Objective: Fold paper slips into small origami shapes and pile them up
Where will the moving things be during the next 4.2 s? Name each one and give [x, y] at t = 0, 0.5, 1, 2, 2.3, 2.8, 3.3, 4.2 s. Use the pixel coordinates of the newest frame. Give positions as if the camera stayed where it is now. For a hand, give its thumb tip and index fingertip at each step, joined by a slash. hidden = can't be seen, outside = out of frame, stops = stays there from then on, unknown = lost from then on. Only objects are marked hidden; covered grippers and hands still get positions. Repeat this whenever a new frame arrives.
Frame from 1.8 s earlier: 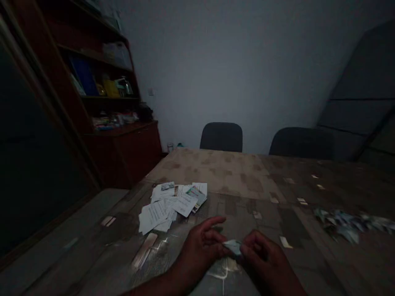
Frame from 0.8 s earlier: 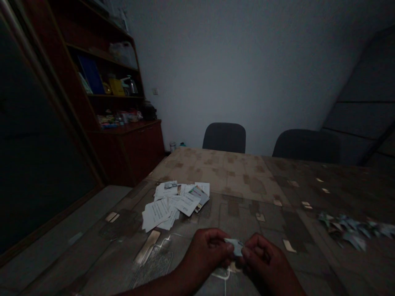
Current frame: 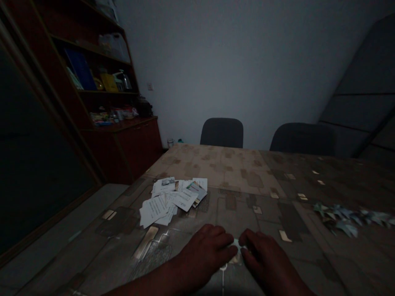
small folded paper slip: [236, 244] [237, 244] [238, 247] [237, 246] [235, 247] [236, 247] [235, 245] [232, 238]
left hand: [234, 262]/[235, 254] [233, 263]/[236, 255] [232, 262]/[233, 256] [227, 257]/[234, 246] [229, 252]/[233, 244] [227, 253]/[235, 243] [217, 245]/[226, 240] [222, 242]/[224, 225]
right hand: [248, 252]/[241, 250] [243, 255]/[245, 262] [248, 265]/[244, 261] [251, 260]/[236, 244] [247, 256]/[236, 249] [249, 258]/[236, 247] [252, 261]/[243, 257] [235, 243]/[243, 244]

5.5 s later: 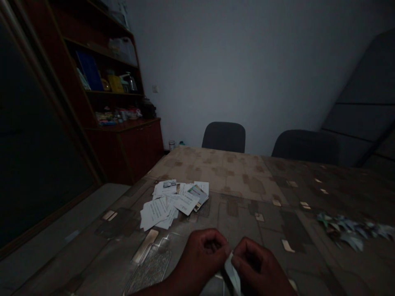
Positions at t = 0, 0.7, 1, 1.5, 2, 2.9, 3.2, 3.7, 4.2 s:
small folded paper slip: [233, 271] [231, 258] [232, 254] [232, 252] [234, 252] [232, 253] [233, 251] stops
left hand: [228, 251]/[227, 255] [228, 250]/[221, 244] [230, 242]/[223, 235] [230, 247]/[230, 242] [229, 255]/[232, 249] [229, 254]/[223, 247] [232, 255]/[225, 243] [232, 255]/[224, 242] [234, 247]/[224, 244]
right hand: [230, 258]/[241, 268] [232, 252]/[241, 262] [233, 249]/[241, 263] [240, 247]/[237, 247] [239, 253]/[237, 257] [236, 251]/[238, 245] [236, 253]/[237, 251] [245, 257]/[242, 261] [240, 253]/[240, 256]

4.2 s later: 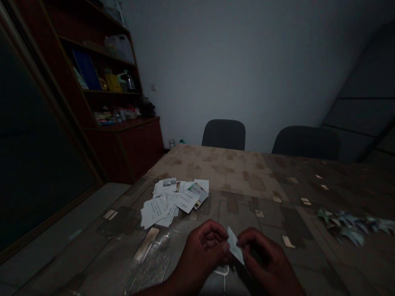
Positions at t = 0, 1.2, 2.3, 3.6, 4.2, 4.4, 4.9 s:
small folded paper slip: [235, 246] [232, 249] [231, 251] [220, 230] [224, 239] [222, 235] [223, 239]
left hand: [233, 243]/[224, 241] [230, 250]/[223, 239] [228, 260]/[226, 265] [219, 217]/[212, 227] [225, 229]/[217, 237] [219, 221]/[213, 232] [221, 226]/[214, 235]
right hand: [240, 250]/[240, 253] [234, 251]/[238, 244] [243, 232]/[248, 245] [227, 253]/[236, 262] [227, 252]/[235, 261] [234, 239]/[230, 259] [230, 248]/[226, 270]

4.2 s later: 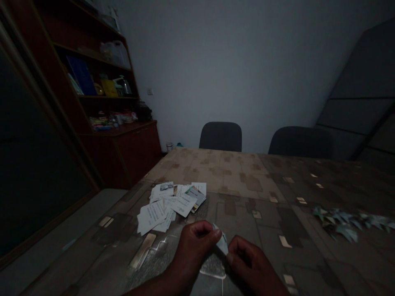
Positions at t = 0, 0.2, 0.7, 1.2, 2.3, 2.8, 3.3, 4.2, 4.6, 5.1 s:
left hand: [222, 232]/[214, 240] [216, 224]/[210, 235] [217, 228]/[211, 238] [220, 232]/[216, 238] [229, 241]/[227, 255] [231, 242]/[228, 262] [228, 245]/[223, 252] [228, 241]/[223, 250] [228, 240]/[224, 249] [229, 244]/[225, 247]
right hand: [224, 255]/[232, 264] [231, 241]/[228, 261] [227, 251]/[224, 273] [234, 240]/[232, 264] [234, 248]/[234, 254] [236, 252]/[233, 259] [231, 245]/[236, 261] [233, 243]/[239, 259] [232, 244]/[240, 262] [232, 242]/[232, 242]

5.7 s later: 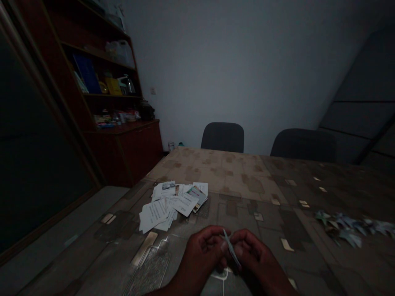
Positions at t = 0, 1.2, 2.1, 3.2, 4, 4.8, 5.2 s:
left hand: [230, 241]/[229, 236] [231, 239]/[228, 240] [228, 239]/[229, 238] [228, 250]/[227, 249] [227, 247]/[226, 253] [228, 246]/[225, 256] [232, 244]/[223, 257]
right hand: [234, 246]/[230, 247] [232, 257]/[230, 251] [231, 255]/[231, 249] [237, 254]/[239, 260] [235, 252]/[235, 246] [233, 247]/[235, 259] [233, 247]/[239, 261]

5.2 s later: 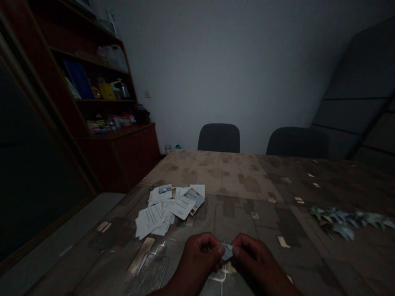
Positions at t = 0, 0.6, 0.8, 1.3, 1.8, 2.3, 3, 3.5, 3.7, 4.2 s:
left hand: [229, 245]/[220, 258] [226, 241]/[220, 254] [224, 241]/[217, 253] [224, 248]/[225, 257] [222, 253]/[224, 257] [224, 249]/[222, 259] [217, 254]/[224, 253] [222, 251]/[226, 251] [223, 253]/[224, 261] [224, 247]/[222, 258]
right hand: [230, 247]/[237, 261] [240, 247]/[234, 241] [235, 254]/[226, 250] [233, 246]/[233, 255] [229, 250]/[236, 262] [229, 251]/[236, 262] [232, 250]/[239, 262] [231, 250]/[239, 262] [228, 254]/[236, 265] [231, 247]/[234, 259]

